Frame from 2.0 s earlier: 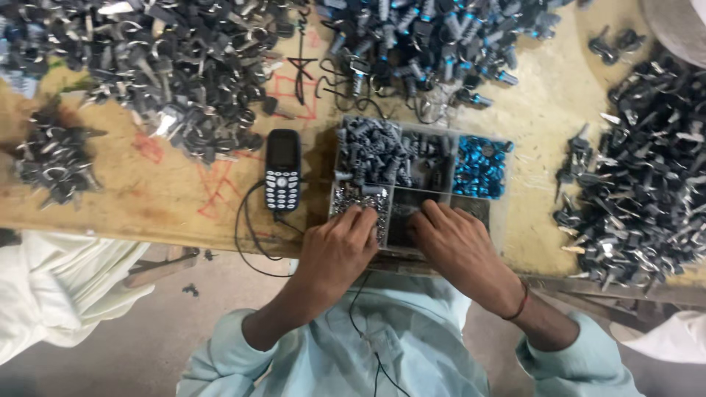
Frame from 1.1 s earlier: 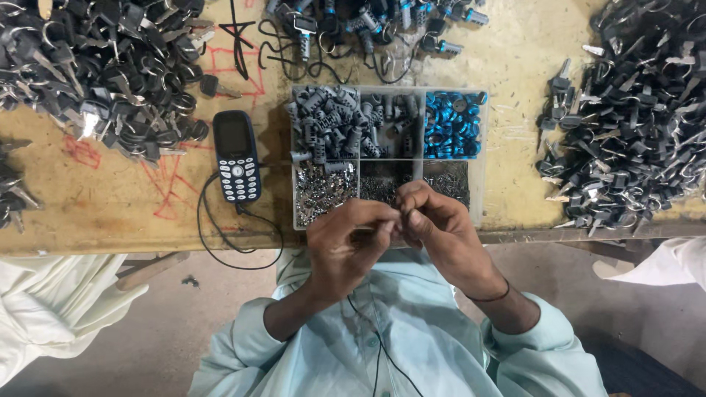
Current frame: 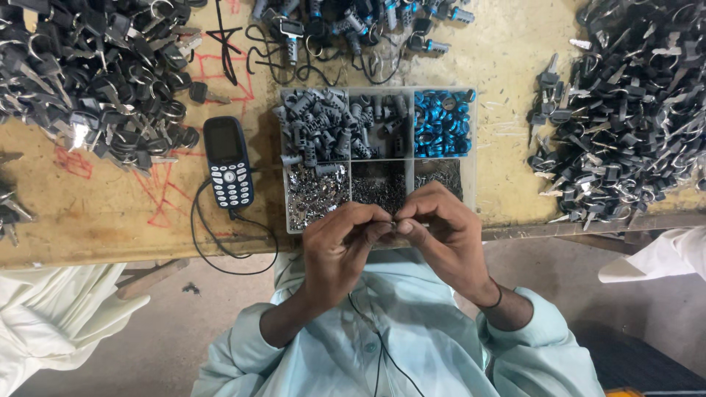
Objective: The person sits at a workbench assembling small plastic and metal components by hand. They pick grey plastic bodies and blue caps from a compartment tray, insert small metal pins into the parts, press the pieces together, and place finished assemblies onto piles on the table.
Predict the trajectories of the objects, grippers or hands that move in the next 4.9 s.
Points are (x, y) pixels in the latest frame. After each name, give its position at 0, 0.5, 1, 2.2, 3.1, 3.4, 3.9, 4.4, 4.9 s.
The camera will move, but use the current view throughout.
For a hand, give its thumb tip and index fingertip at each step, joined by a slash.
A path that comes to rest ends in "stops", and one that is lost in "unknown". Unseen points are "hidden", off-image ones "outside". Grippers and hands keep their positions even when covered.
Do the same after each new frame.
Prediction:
grey plastic lock body: hidden hidden hidden hidden hidden hidden hidden (322, 232) (337, 230)
left hand: (385, 223)/(383, 216) (384, 232)/(384, 224) (388, 232)/(391, 226) (376, 256)/(376, 246) (327, 262)/(333, 252) (314, 289)/(323, 278) (314, 295)/(318, 291) (286, 244)/(293, 241) (332, 239)/(327, 237)
right hand: (401, 224)/(403, 214) (395, 232)/(411, 207) (446, 206)/(458, 200) (393, 254)/(401, 243) (347, 263)/(333, 257) (338, 290)/(333, 282) (345, 152)/(342, 136) (326, 241)/(319, 216) (348, 234)/(336, 219)

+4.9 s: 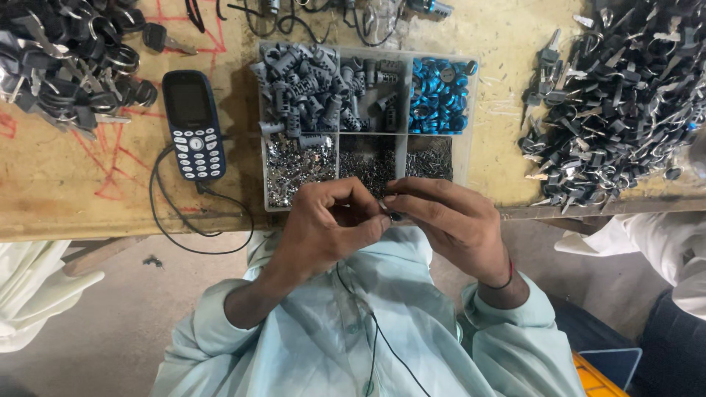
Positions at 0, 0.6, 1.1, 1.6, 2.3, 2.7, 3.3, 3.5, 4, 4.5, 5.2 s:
grey plastic lock body: (393, 212) (380, 197) (399, 192) (417, 187) (394, 226) (405, 220) (419, 204) (416, 202) (411, 196) (404, 190) hidden
blue lock cap: hidden hidden hidden hidden hidden hidden (423, 203) (431, 217) (424, 202) (416, 185) (539, 385)
black-headed keys on a ring: (546, 69) (546, 69) (546, 69) (546, 69) (546, 69) (546, 69) (546, 69) (546, 69) (546, 69) (576, 49) (585, 211)
left hand: (384, 222)/(376, 220) (371, 206)/(362, 205) (388, 205)/(386, 184) (405, 190)/(415, 176) (386, 231)/(391, 219) (395, 230)/(400, 217) (396, 221)/(413, 207) (411, 245)/(425, 232) (430, 244)/(450, 221) (405, 190)/(420, 170) (434, 233)/(466, 208)
right hand: (404, 216)/(396, 199) (393, 204)/(384, 185) (381, 216)/(385, 183) outside/(565, 380) (461, 73)/(469, 68) (444, 79)/(451, 73) (442, 208)/(434, 189) (440, 222)/(437, 210) (435, 235)/(445, 205) (598, 31)/(617, 18) (514, 251)/(501, 198)

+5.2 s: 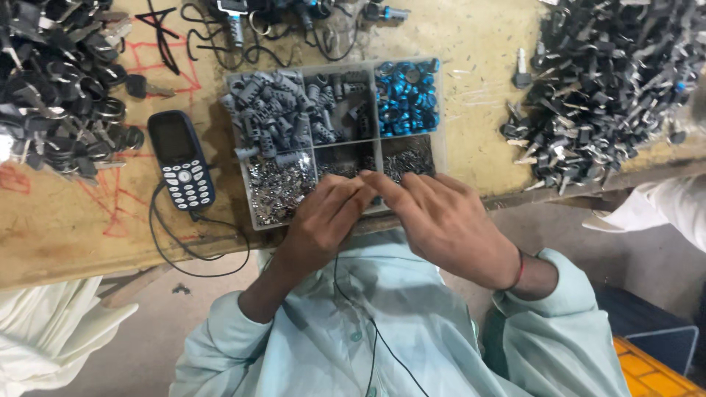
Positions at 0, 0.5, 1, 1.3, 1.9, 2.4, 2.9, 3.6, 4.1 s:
blue lock cap: (412, 290) outside (475, 126) stops
black-headed keys on a ring: (499, 224) outside (462, 138) stops
left hand: (359, 209)/(369, 186) outside (323, 378)/(317, 369) (336, 353)/(329, 348) (346, 310)/(339, 312) (383, 359)/(385, 347) outside outside outside/(519, 388)
right hand: (408, 212)/(377, 174) outside (546, 358)/(550, 343) (381, 340)/(386, 333) (391, 288)/(398, 281) (425, 333)/(427, 328) (475, 378)/(479, 372) (525, 373)/(528, 366) (505, 365)/(508, 351)

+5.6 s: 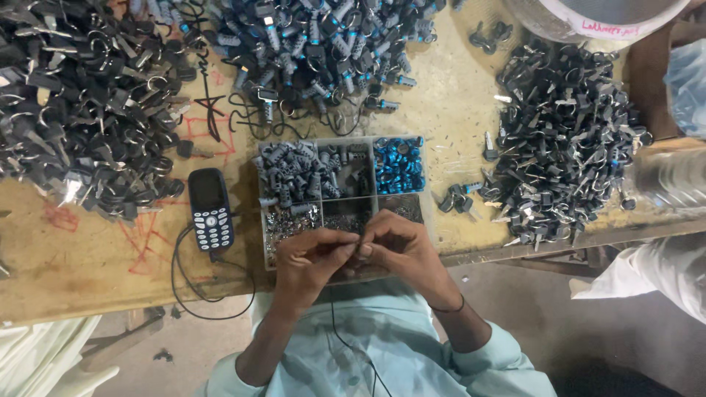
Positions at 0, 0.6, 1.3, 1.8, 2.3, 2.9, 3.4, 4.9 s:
left hand: (347, 247)/(351, 237) (357, 272)/(364, 263) (369, 268)/(369, 259) (372, 261)/(374, 258) (388, 255)/(390, 250) (394, 265)/(394, 259) (378, 269)/(377, 268) (372, 243)/(369, 245)
right hand: (364, 251)/(365, 248) (376, 272)/(376, 266) (391, 269)/(391, 257) (435, 245)/(439, 237) (416, 255)/(421, 250) (410, 271)/(410, 264) (394, 270)/(390, 261) (406, 242)/(387, 221)

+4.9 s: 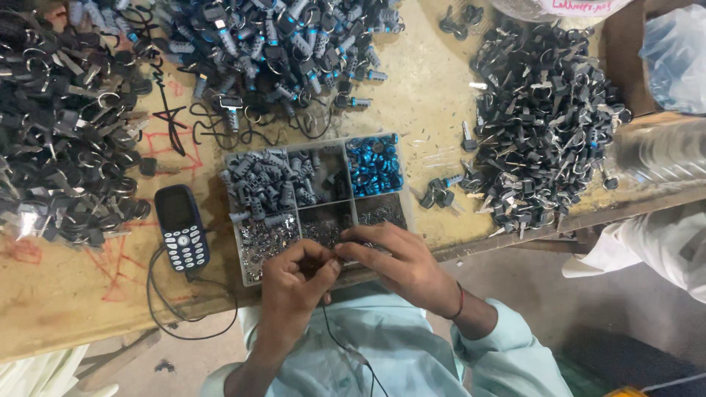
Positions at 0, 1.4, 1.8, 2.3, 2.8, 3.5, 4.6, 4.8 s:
grey plastic lock body: (340, 253) (356, 258) (352, 254) (347, 249) (339, 253) (355, 251) (354, 268) (354, 271)
blue lock cap: hidden hidden hidden hidden hidden (368, 246) (367, 285) (364, 270)
left hand: (336, 264)/(334, 266) (337, 271)/(330, 273) (340, 273)/(340, 255) (319, 261)/(319, 250) (316, 275)/(314, 265) (332, 276)/(340, 264) (378, 291)/(380, 268) (363, 278)/(360, 261)
right hand: (369, 263)/(344, 245) (362, 263)/(347, 255) (346, 274)/(343, 248) (335, 161)/(344, 156) (365, 174)/(367, 178) (367, 246)/(356, 234) (383, 278)/(382, 257) (432, 227)/(426, 209)

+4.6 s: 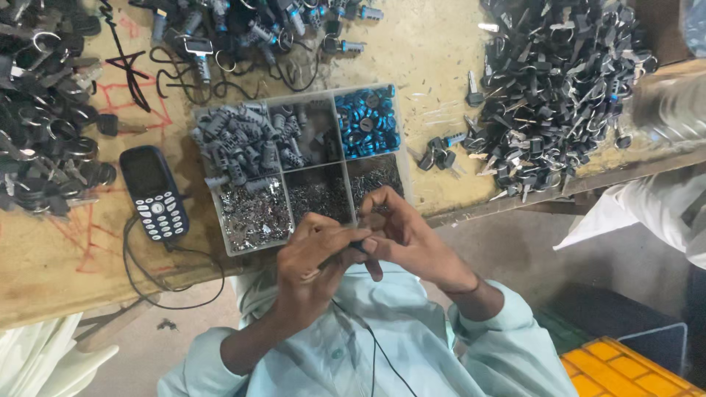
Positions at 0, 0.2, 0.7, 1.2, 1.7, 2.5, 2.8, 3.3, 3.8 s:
black-headed keys on a ring: (437, 154) (434, 152) (439, 161) (442, 168) (445, 174) stops
grey plastic lock body: (345, 227) (345, 230) (356, 230) (390, 182) (426, 133) stops
blue lock cap: (359, 245) (355, 229) (366, 229) (365, 244) (432, 143) stops
black-headed keys on a ring: hidden hidden (438, 219) (439, 188) (440, 156) stops
left hand: (365, 254)/(366, 228) (347, 240)/(342, 221) (375, 248)/(380, 231) (368, 267)/(365, 243) (280, 243)/(272, 239) (269, 238)/(265, 228) (276, 236)/(276, 224) (275, 231)/(273, 215) (248, 222)/(248, 214)
right hand: (370, 239)/(368, 216) (427, 182)/(421, 161) (445, 220)/(446, 200) (385, 257)/(368, 223) (356, 232)/(346, 215) (296, 217)/(294, 205) (300, 219)/(302, 216) (298, 219)/(295, 217) (276, 211)/(272, 213)

